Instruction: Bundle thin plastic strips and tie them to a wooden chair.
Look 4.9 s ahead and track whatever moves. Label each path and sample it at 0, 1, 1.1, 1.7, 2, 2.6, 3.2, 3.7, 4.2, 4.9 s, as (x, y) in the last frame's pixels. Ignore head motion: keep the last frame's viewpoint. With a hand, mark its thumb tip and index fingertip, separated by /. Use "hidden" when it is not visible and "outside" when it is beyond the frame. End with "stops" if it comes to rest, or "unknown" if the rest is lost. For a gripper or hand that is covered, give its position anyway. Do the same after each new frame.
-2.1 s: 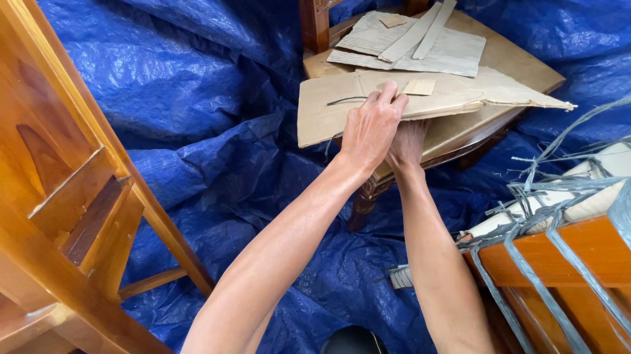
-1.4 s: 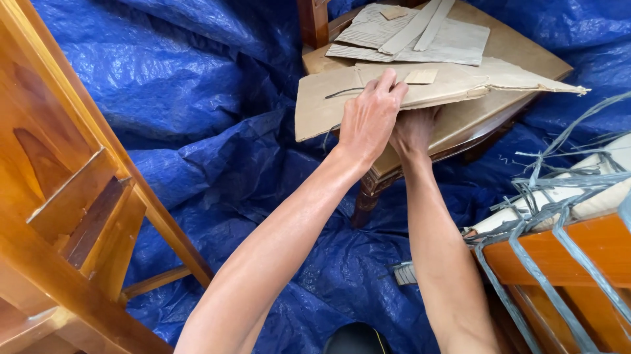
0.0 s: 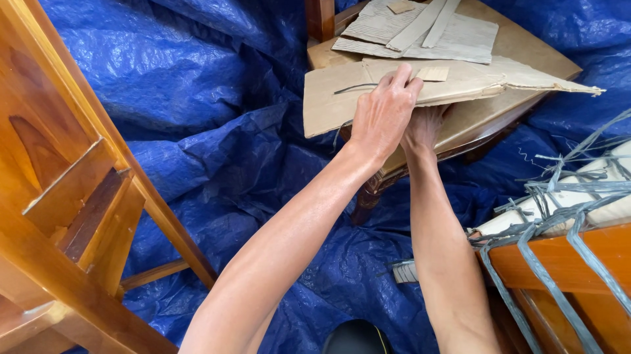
large flat cardboard sheet: (432, 84) (432, 115) (432, 115) hidden hidden hidden hidden hidden hidden hidden
thin grey plastic strip: (355, 87) (395, 128) (409, 127) outside outside outside outside outside outside outside
left hand: (399, 98)/(409, 87) (426, 162)/(423, 148) (410, 158)/(416, 154) (281, 329)/(274, 318) outside outside outside outside outside outside
right hand: (389, 99)/(425, 72) (408, 202)/(414, 196) (411, 196)/(407, 193) (353, 270)/(333, 253) outside outside outside outside outside outside

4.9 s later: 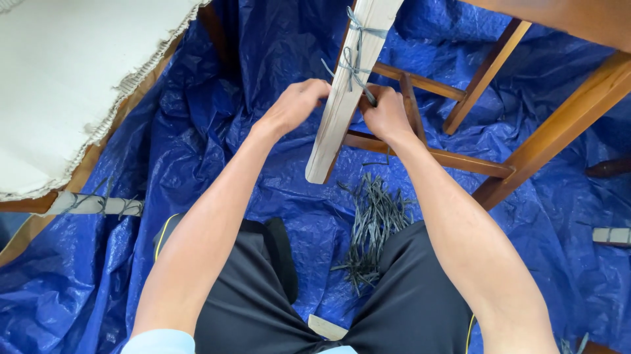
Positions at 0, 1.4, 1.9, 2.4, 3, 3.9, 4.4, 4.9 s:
thin grey plastic strip: (367, 93) (314, 81) (343, 105) (336, 96) (341, 103) (328, 106) (333, 102) (336, 97)
left hand: (330, 92)/(326, 86) (314, 77)/(316, 82) (338, 113)/(344, 102) (331, 101)/(336, 92) (332, 115)/(329, 109) (320, 86)/(328, 83) (331, 99)/(326, 102) (334, 88)/(340, 96)
right hand: (359, 98)/(358, 97) (364, 105)/(370, 114) (341, 109)/(351, 111) (349, 102)/(344, 95) (345, 100)/(347, 96) (335, 108)/(333, 104) (336, 106)/(335, 97) (337, 102)/(339, 95)

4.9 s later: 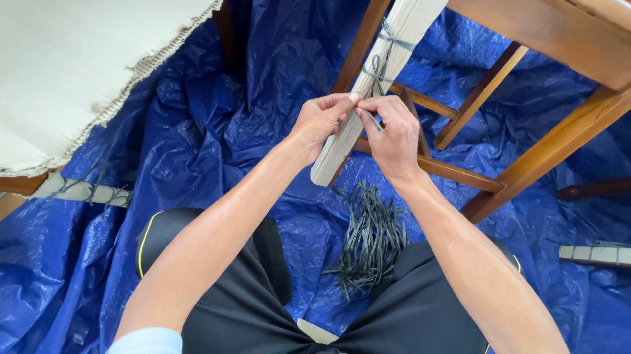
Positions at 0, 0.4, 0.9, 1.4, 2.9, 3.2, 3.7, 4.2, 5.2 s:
left hand: (354, 97)/(358, 105) (339, 87)/(340, 92) (330, 79)/(332, 83) (326, 84)/(327, 87) (349, 106)/(352, 96) (352, 108)/(355, 99) (354, 108)/(351, 103) (353, 103)/(359, 96) (342, 90)/(341, 87)
right hand: (359, 112)/(363, 106) (363, 110)/(368, 107) (370, 114)/(374, 115) (367, 103)/(371, 105) (357, 104)/(362, 103) (359, 109)/(363, 105) (365, 107)/(368, 102) (366, 109)/(369, 103) (373, 125)/(374, 120)

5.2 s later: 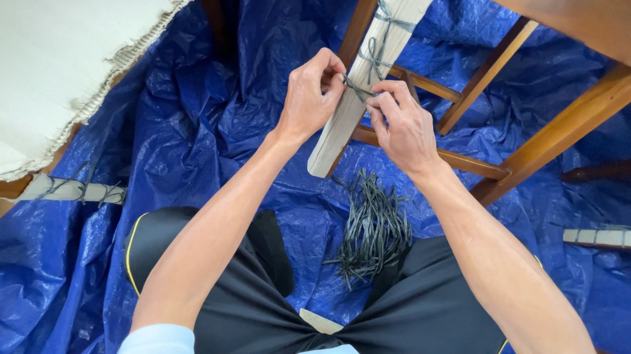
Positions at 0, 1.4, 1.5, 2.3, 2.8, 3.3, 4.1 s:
thin grey plastic strip: (358, 90) (353, 65) stops
thin grey plastic strip: hidden hidden (365, 204) (442, 134) (422, 75) outside outside
left hand: (340, 73)/(338, 71) (368, 208)/(370, 199) (368, 205)/(368, 194) (429, 155)/(431, 148) (416, 67)/(420, 62) outside outside
right hand: (372, 110)/(372, 105) (447, 150)/(455, 145) (448, 149)/(456, 143) (445, 135)/(452, 142) (429, 95)/(417, 108) (437, 9)/(423, 10) (422, 14)/(416, 19)

